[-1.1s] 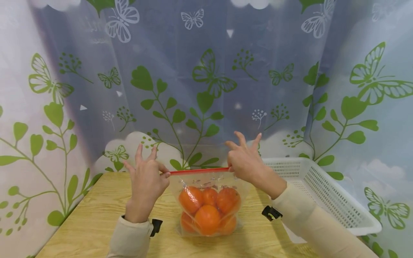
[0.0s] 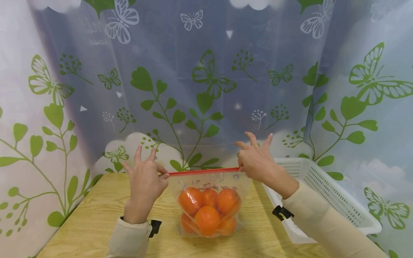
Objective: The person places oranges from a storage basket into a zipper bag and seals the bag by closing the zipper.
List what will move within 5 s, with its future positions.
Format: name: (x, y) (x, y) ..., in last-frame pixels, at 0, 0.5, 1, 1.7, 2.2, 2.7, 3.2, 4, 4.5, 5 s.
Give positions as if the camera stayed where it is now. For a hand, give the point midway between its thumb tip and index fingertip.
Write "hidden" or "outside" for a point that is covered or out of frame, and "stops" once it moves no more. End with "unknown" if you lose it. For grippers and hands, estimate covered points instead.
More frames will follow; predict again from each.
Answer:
left hand: (170, 173) (170, 173) (170, 172) (185, 181) (193, 184) (192, 182) (189, 182) (195, 188) (193, 188) (207, 193)
right hand: (240, 169) (245, 169) (246, 169) (240, 162) (231, 179) (223, 184) (222, 189) (217, 187) (220, 189) (216, 191)

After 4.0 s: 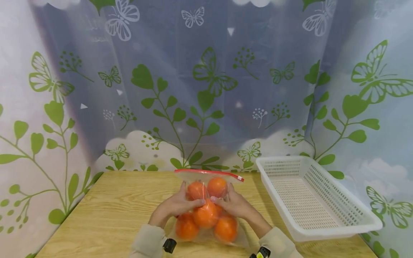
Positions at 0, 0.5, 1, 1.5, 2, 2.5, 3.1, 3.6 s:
left hand: (195, 186) (194, 186) (208, 192) (207, 196) stops
right hand: (217, 186) (221, 187) (216, 189) (220, 190) (216, 191) (215, 197) (216, 196) (218, 194)

